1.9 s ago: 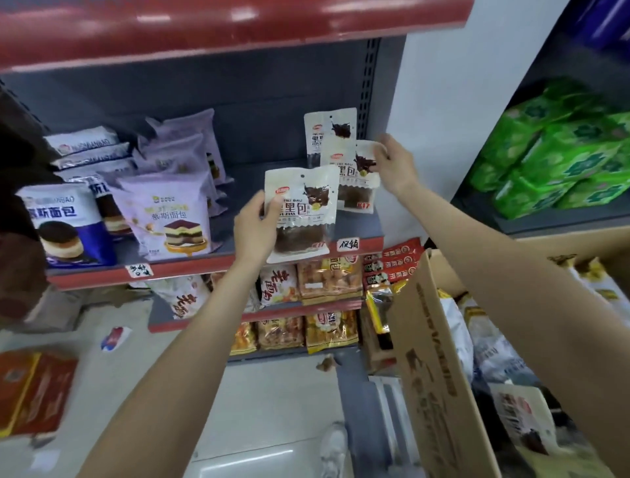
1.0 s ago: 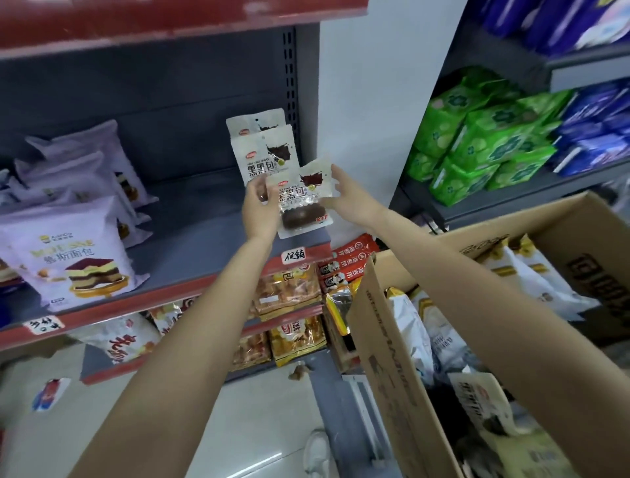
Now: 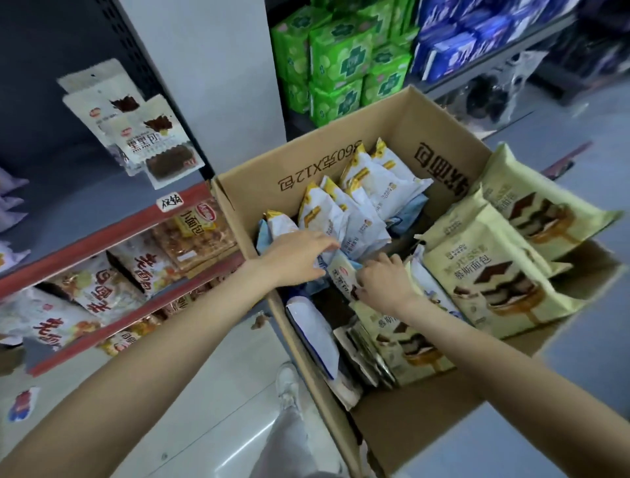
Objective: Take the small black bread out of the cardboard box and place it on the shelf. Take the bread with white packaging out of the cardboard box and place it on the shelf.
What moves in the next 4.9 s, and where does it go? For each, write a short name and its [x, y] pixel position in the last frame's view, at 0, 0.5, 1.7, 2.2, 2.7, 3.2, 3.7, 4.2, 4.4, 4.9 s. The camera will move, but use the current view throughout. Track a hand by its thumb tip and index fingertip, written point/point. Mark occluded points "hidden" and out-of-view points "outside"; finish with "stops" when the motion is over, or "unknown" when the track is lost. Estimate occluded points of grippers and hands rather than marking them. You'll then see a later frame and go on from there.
small black bread packet: [344, 276] [343, 231] [136, 148] stops
white and yellow bread bag: [281, 227] [281, 227] [281, 227] [281, 227] [281, 227] [281, 227] [281, 227] [310, 247] [313, 244] [259, 184]
white and yellow bread bag: [320, 212] [320, 212] [320, 212] [320, 212] [320, 212] [320, 212] [320, 212] [330, 211] [330, 210] [354, 207]
left hand: [328, 268]/[340, 243] [328, 221]/[327, 215] [124, 170]/[96, 148] [107, 171]/[107, 155] [250, 246]/[228, 212] [253, 248]/[227, 213] [271, 227]/[267, 195] [299, 222]/[314, 213] [301, 221]/[310, 215] [243, 188]/[239, 177]
right hand: [356, 286]/[364, 280] [360, 222]/[362, 215] [147, 137]/[160, 119] [190, 156]/[183, 140] [317, 255]/[321, 225] [307, 233]/[297, 213] [312, 228]/[325, 210] [336, 219]/[340, 211] [343, 221]/[340, 208] [359, 162]/[364, 159]

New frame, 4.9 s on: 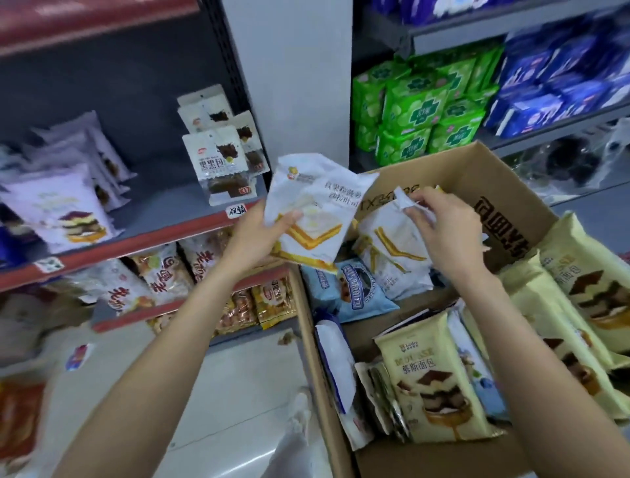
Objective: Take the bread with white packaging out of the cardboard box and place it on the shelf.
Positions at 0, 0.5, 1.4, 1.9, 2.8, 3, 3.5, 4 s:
white and yellow bread bag: [313, 210] [98, 247] [86, 210] [134, 165] [120, 145] stops
white and yellow bread bag: [396, 246] [219, 228] [154, 153] [154, 123] stops
white and yellow bread bag: [382, 242] [382, 242] [382, 242] [382, 242] [382, 242] [382, 242] [382, 242] [386, 254]
white and yellow bread bag: [411, 243] [411, 243] [411, 243] [411, 243] [411, 243] [411, 243] [411, 243] [409, 258]
left hand: [299, 211]/[297, 201] [80, 254]/[67, 242] [76, 216]/[71, 212] [125, 172]/[123, 170] [125, 178]/[126, 168] [102, 178]/[114, 176] [296, 215]/[309, 205] [387, 239]/[394, 228]
right hand: [409, 206]/[414, 204] [217, 167]/[227, 161] [125, 126]/[131, 118] [145, 152]/[169, 126] [139, 165]/[136, 152] [135, 177]/[141, 174] [378, 248]/[382, 236] [421, 275]/[414, 244]

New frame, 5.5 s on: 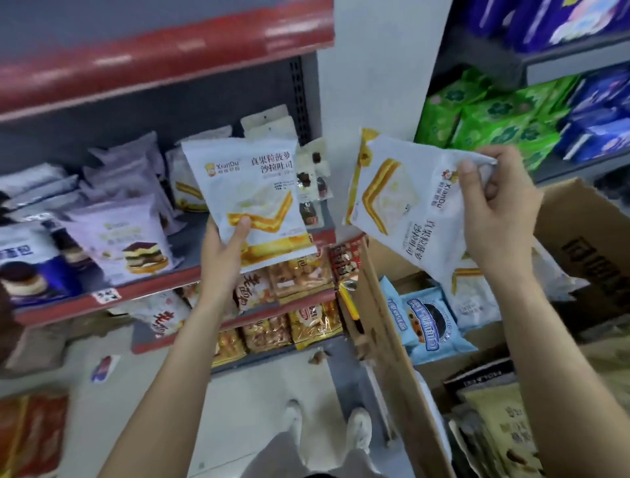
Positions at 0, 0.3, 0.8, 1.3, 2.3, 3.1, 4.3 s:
white and yellow bread bag: [251, 200] [190, 215] [200, 182] [168, 164] stops
white and yellow bread bag: [418, 202] [274, 212] [232, 211] [216, 207] [208, 203] [167, 179] [167, 179]
white and yellow bread bag: [553, 276] [553, 276] [553, 276] [553, 276] [553, 276] [553, 276] [510, 258]
left hand: [246, 214]/[232, 195] [180, 227]/[166, 210] [194, 198]/[178, 190] [222, 247]/[209, 200] [201, 233]/[198, 210] [235, 217]/[244, 203] [475, 278]/[486, 276]
right hand: [469, 159]/[467, 165] [300, 165]/[307, 165] [246, 174]/[257, 174] [241, 170]/[243, 171] [221, 219]/[241, 210] [273, 245]/[264, 232] [517, 279]/[538, 277]

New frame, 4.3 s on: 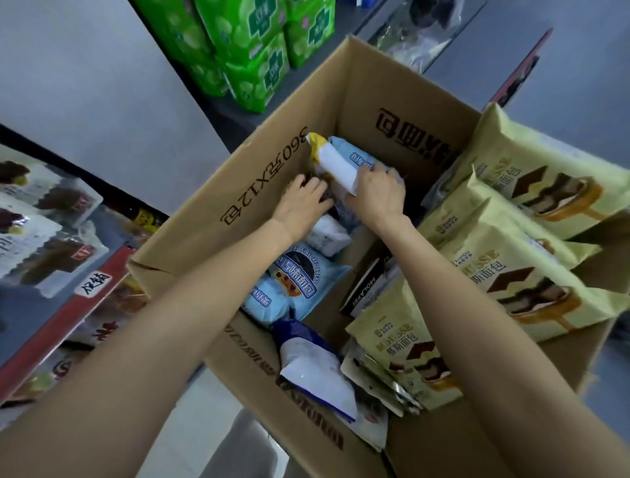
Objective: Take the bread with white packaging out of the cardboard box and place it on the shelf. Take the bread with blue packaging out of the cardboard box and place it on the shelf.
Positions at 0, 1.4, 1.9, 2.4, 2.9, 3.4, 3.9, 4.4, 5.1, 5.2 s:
white and yellow bread bag: [325, 229] outside outside outside outside outside stops
white and yellow bread bag: [337, 166] outside outside outside outside outside outside stops
left hand: [315, 206]/[326, 195] outside outside outside outside outside outside [174, 320]/[189, 299] [244, 304]/[283, 270] [252, 296]/[280, 271]
right hand: [348, 189]/[366, 174] outside outside outside outside outside outside [278, 280]/[277, 274] [293, 276]/[320, 252] [293, 280]/[320, 251]

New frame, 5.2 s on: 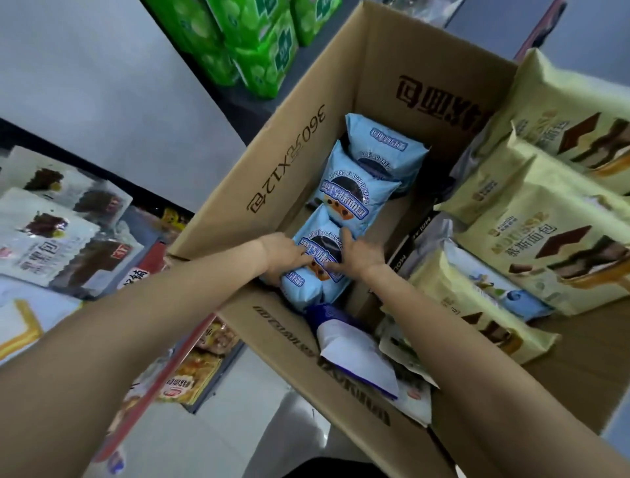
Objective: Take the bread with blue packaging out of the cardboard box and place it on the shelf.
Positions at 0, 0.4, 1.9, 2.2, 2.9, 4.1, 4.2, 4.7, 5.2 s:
light blue bread bag: [298, 283] [298, 282] outside outside hidden hidden hidden hidden hidden
light blue bread bag: [324, 251] [330, 250] outside outside hidden hidden hidden hidden hidden
left hand: [283, 283]/[308, 256] [275, 271]/[308, 253] outside unknown
right hand: [321, 264]/[346, 233] [329, 260]/[357, 224] outside outside unknown

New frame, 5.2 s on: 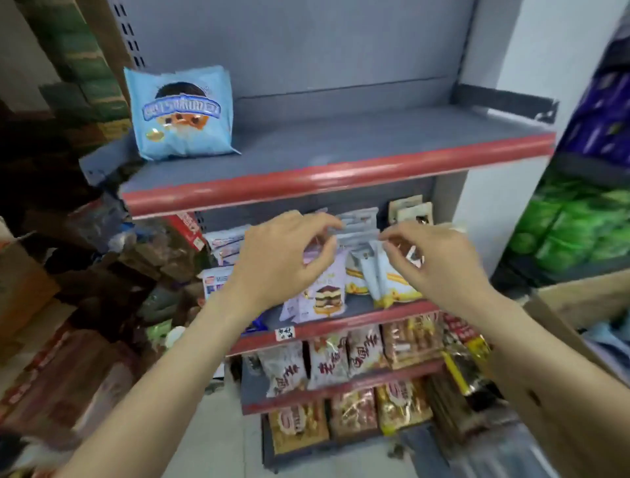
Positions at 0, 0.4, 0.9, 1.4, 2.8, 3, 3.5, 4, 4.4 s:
light blue bread bag: hidden hidden outside [619, 365] outside outside [444, 247] [223, 99] [192, 123]
light blue bread bag: hidden outside outside outside outside outside [511, 189] [346, 57] [289, 57]
left hand: [335, 235]/[339, 226] [556, 335]/[568, 331] [623, 340]/[627, 332] [601, 358]/[623, 335] outside [616, 245]/[593, 211] [356, 205]/[370, 198] [126, 62]/[149, 76] [127, 95]/[115, 79]
right hand: [386, 243]/[381, 239] outside/[625, 359] outside outside outside outside [564, 147]/[555, 128] [382, 26]/[408, 14] [301, 24]/[327, 13]

